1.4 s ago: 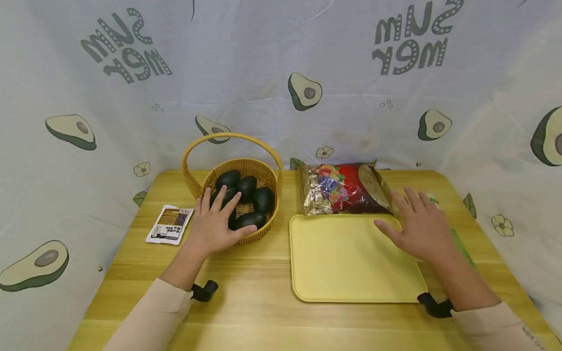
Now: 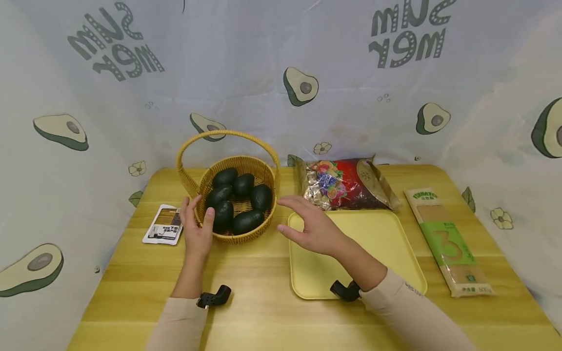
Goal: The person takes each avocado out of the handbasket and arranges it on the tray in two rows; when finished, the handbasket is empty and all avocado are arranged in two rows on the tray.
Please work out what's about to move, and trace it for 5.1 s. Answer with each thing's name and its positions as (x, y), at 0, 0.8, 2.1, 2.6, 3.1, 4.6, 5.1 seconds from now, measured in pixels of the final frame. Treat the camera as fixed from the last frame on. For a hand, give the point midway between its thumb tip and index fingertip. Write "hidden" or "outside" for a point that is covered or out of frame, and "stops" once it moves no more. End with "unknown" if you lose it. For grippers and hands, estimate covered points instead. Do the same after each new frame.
dark green avocado: (248, 221) (245, 221) (241, 212) (257, 212) (291, 212) (298, 225) (298, 224)
right hand: (287, 216) (247, 216) (245, 212) (268, 208) (304, 200) (304, 216) (305, 217)

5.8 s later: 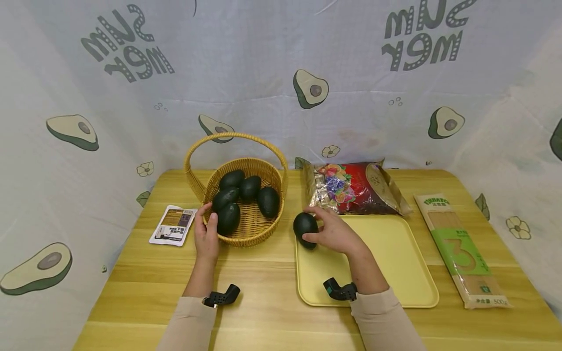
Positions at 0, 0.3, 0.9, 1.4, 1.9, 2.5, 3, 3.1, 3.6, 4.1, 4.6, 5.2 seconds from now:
dark green avocado: (228, 218) (228, 218) (228, 218) (228, 218) (228, 218) (228, 220) (230, 215) (232, 213) (250, 211) (284, 208) (323, 210) (350, 218)
right hand: (313, 224) (314, 223) (317, 214) (272, 215) (234, 215) (235, 221) (238, 214) (240, 213) (259, 211) (291, 209) (329, 209) (361, 214)

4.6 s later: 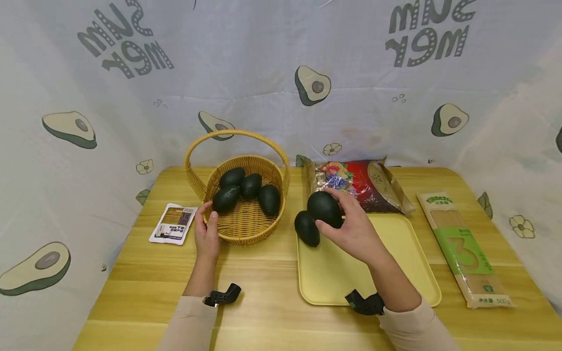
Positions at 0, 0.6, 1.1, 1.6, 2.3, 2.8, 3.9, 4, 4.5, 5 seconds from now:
dark green avocado: (325, 210) (353, 217) (364, 224) (357, 224) stops
right hand: (331, 208) (363, 213) (373, 217) (366, 216) (376, 206) (350, 206) (240, 206) (238, 204) (234, 203) (233, 208)

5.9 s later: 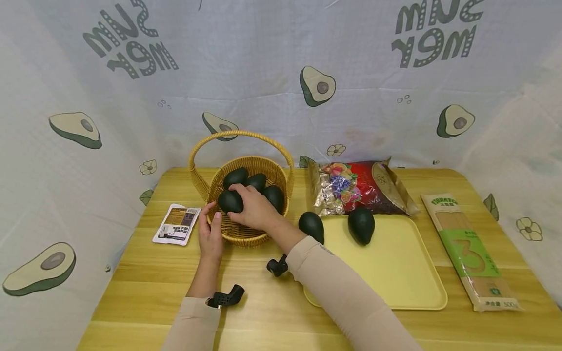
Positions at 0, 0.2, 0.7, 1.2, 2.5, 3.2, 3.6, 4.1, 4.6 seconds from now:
dark green avocado: (231, 202) (233, 195) (246, 197) (274, 202) (380, 210) (413, 220) (416, 226) (416, 231) (413, 232)
right hand: (237, 200) (238, 193) (254, 195) (283, 197) (389, 204) (420, 212) (421, 218) (421, 224) (426, 212)

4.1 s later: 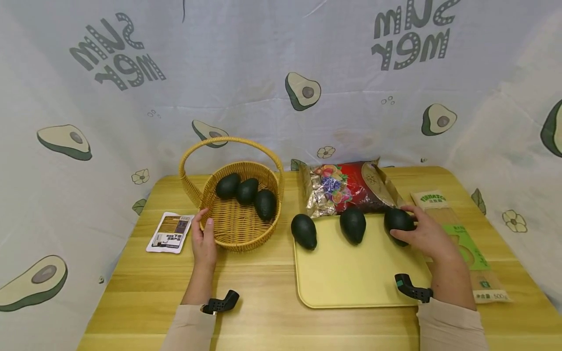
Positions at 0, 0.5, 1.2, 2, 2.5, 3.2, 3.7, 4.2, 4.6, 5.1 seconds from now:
dark green avocado: (265, 205) (265, 205) (265, 205) (265, 205) (265, 205) (262, 205) (259, 206) (255, 207) (253, 208) (250, 211)
right hand: (410, 220) (414, 208) (385, 204) (341, 221) (311, 228) (264, 203) (252, 195) (249, 210) (257, 206) (253, 211)

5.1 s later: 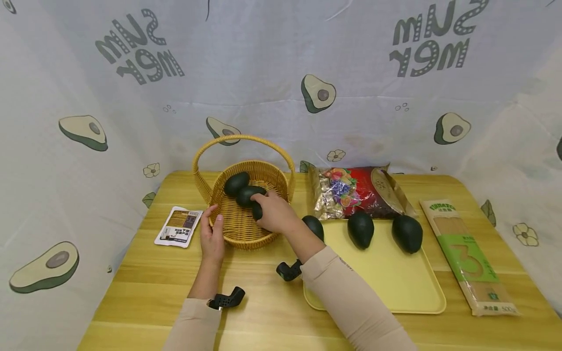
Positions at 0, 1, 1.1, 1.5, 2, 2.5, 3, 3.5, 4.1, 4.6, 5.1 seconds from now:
dark green avocado: (259, 210) (248, 222) (246, 227) (245, 224) (253, 212) (286, 229) (306, 260) (318, 282) (321, 285) (324, 285) (341, 286)
right hand: (263, 210) (267, 211) (261, 214) (248, 225) (254, 209) (290, 219) (312, 251) (321, 271) (324, 277) (324, 276) (340, 279)

